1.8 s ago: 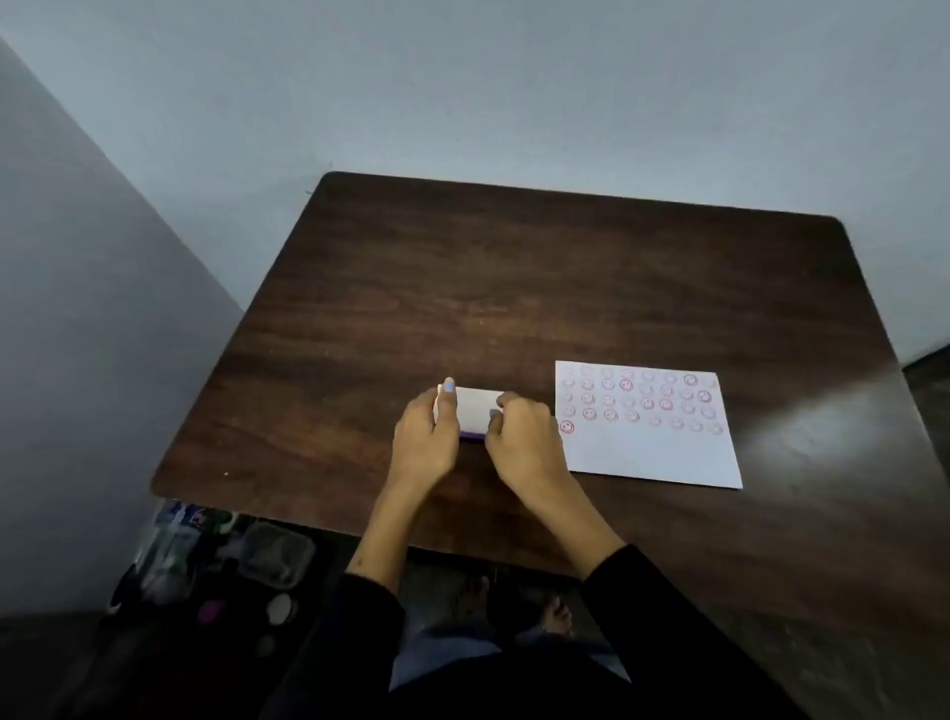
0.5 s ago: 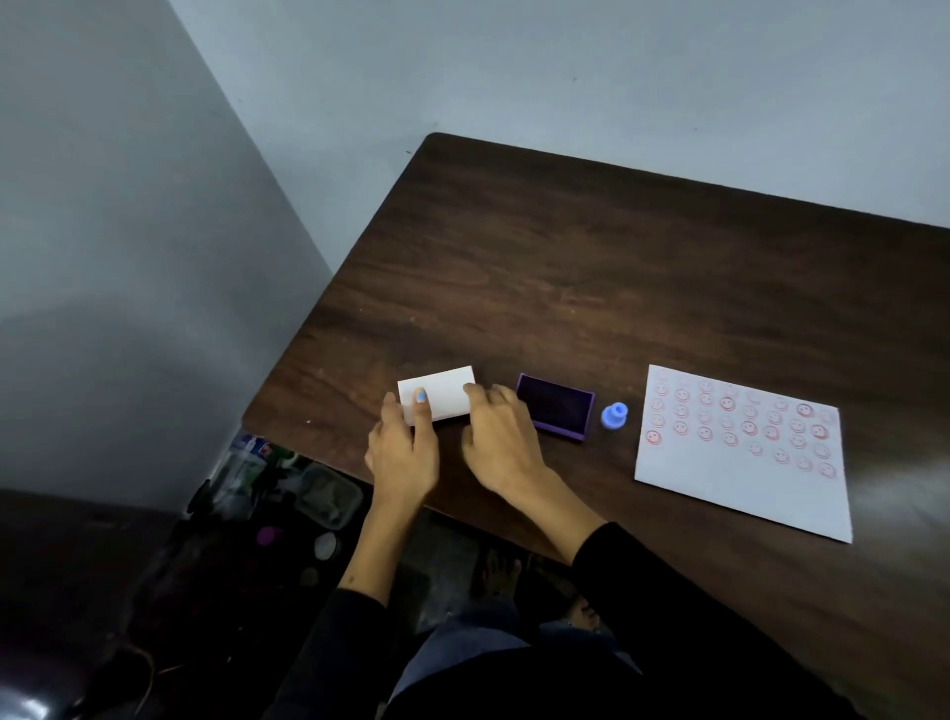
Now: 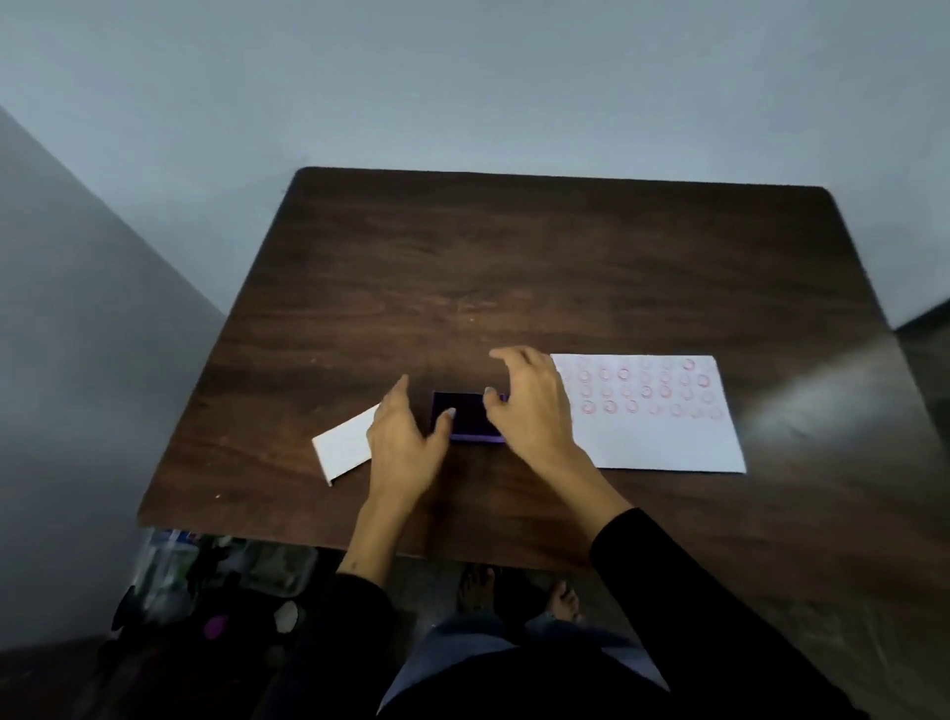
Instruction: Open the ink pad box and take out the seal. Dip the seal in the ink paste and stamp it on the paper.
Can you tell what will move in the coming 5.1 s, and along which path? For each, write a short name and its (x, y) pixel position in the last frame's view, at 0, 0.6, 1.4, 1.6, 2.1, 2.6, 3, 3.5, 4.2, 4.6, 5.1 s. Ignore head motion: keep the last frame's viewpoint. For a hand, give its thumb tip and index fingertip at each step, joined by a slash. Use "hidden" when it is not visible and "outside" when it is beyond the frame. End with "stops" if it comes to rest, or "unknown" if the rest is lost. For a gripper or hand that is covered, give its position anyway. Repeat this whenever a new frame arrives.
small blue seal stamp: (523, 403) (525, 388) (527, 387) (538, 378) (580, 354) (515, 372) (467, 402) (462, 410) (464, 405) (467, 403) (615, 398)
round blue stamp cap: (521, 412) (521, 397) (525, 398) (525, 399) (539, 438) stops
left hand: (447, 410)/(401, 378) (526, 400)/(510, 388) (526, 402)/(514, 396) (531, 405)/(520, 397) (544, 448)/(520, 407) (458, 453)/(423, 370) (468, 448)/(447, 382) (469, 444)/(451, 383) (471, 444)/(453, 383) (472, 447)/(453, 378) (557, 436)/(547, 415)
right hand: (492, 387)/(494, 349) (518, 385)/(524, 383) (532, 390)/(516, 367) (544, 382)/(533, 358) (584, 354)/(583, 351) (523, 369)/(515, 361) (474, 404)/(465, 379) (463, 415)/(460, 393) (468, 410)/(458, 396) (467, 407)/(464, 385) (620, 390)/(627, 384)

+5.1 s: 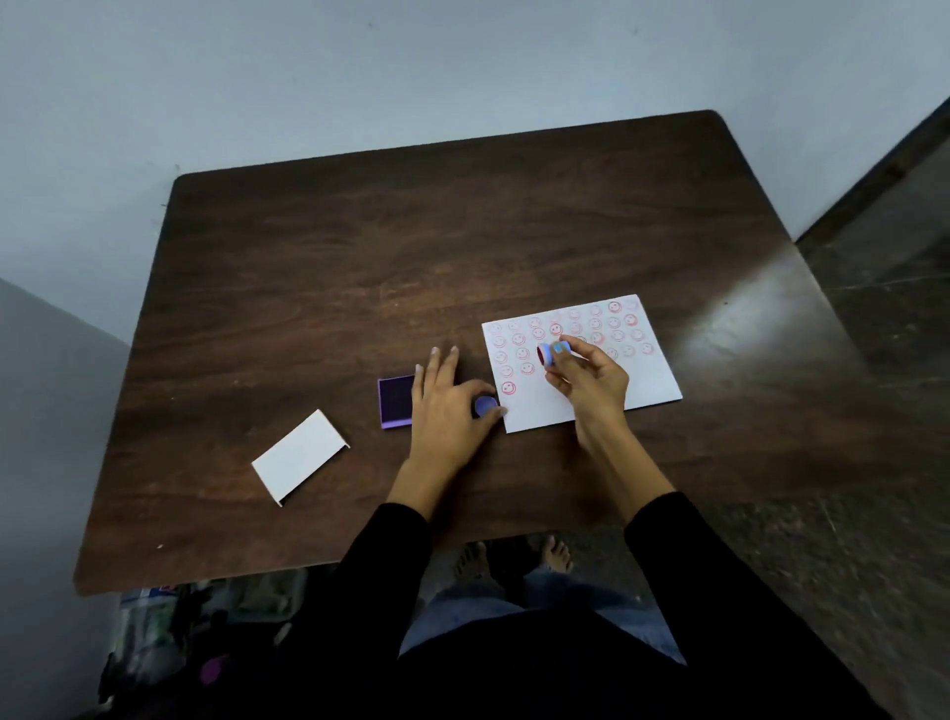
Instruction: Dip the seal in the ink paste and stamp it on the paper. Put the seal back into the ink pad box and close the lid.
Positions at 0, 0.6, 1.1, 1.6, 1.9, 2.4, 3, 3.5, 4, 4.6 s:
small blue seal stamp: (551, 353) (564, 358) (537, 374) (529, 379) (529, 379) (529, 380) (536, 368) (596, 295) (564, 289) (481, 315)
round blue stamp cap: (485, 405) (485, 405) (485, 405) (485, 405) (485, 405) (485, 405) (485, 405) (485, 405) (479, 408) (463, 348)
left hand: (503, 402)/(491, 384) (526, 417)/(502, 334) (524, 416)/(502, 334) (522, 415)/(502, 336) (522, 415)/(502, 335) (522, 415)/(502, 336) (522, 417)/(501, 336) (506, 407)/(482, 345) (486, 419)/(471, 396) (474, 345)/(457, 334)
right hand: (553, 345)/(560, 337) (572, 351)/(565, 350) (532, 372)/(542, 356) (523, 385)/(534, 370) (521, 387)/(533, 374) (518, 383)/(531, 376) (521, 370)/(535, 362) (592, 280)/(604, 288) (563, 274)/(566, 283) (476, 312)/(480, 310)

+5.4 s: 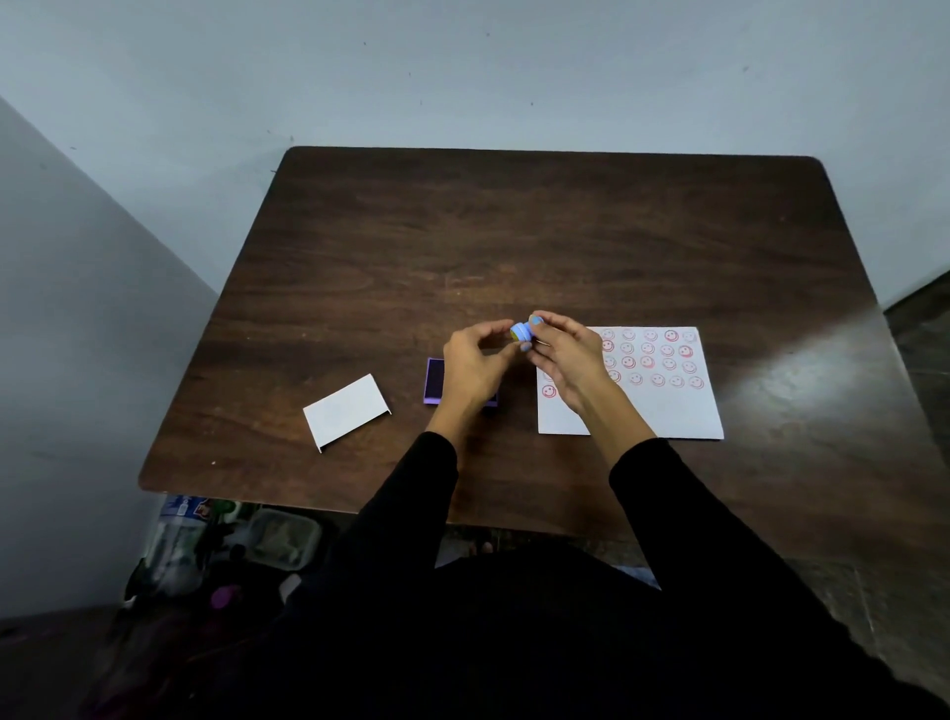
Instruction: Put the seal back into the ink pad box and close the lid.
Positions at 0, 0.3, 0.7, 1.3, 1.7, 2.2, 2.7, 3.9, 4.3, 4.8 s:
white ink pad lid: (346, 411) (346, 411) (346, 411) (346, 411) (346, 411) (354, 402) (450, 361) (465, 376) stops
small blue seal stamp: (527, 328) (526, 329) (523, 332) (522, 360) stops
round blue stamp cap: (518, 333) (517, 334) (514, 337) (520, 367) stops
left hand: (522, 344)/(510, 325) (520, 344)/(508, 325) (521, 348)/(510, 329) (475, 348)/(470, 324) (362, 343)/(338, 344) (306, 396)/(281, 415) (418, 384)/(392, 354) (431, 406)/(411, 360) (446, 405)/(426, 370) (426, 399)/(422, 368)
right hand: (529, 322)/(530, 315) (528, 326)/(528, 317) (522, 332)/(526, 322) (525, 366)/(515, 345) (454, 358)/(443, 320) (379, 436)/(369, 380) (467, 388)/(476, 354) (483, 409)/(495, 374) (477, 408)/(490, 380) (477, 401)/(495, 377)

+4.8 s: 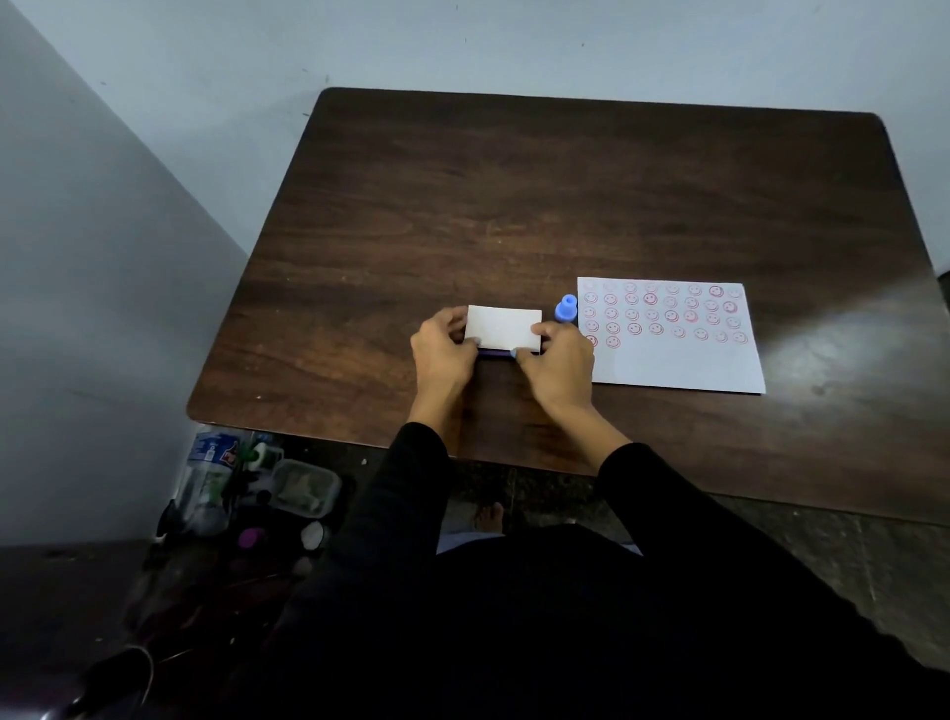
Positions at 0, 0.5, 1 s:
left hand: (468, 344)/(464, 314) (476, 344)/(465, 317) (500, 357)/(470, 313)
right hand: (519, 347)/(536, 326) (522, 349)/(534, 328) (561, 335)/(576, 286)

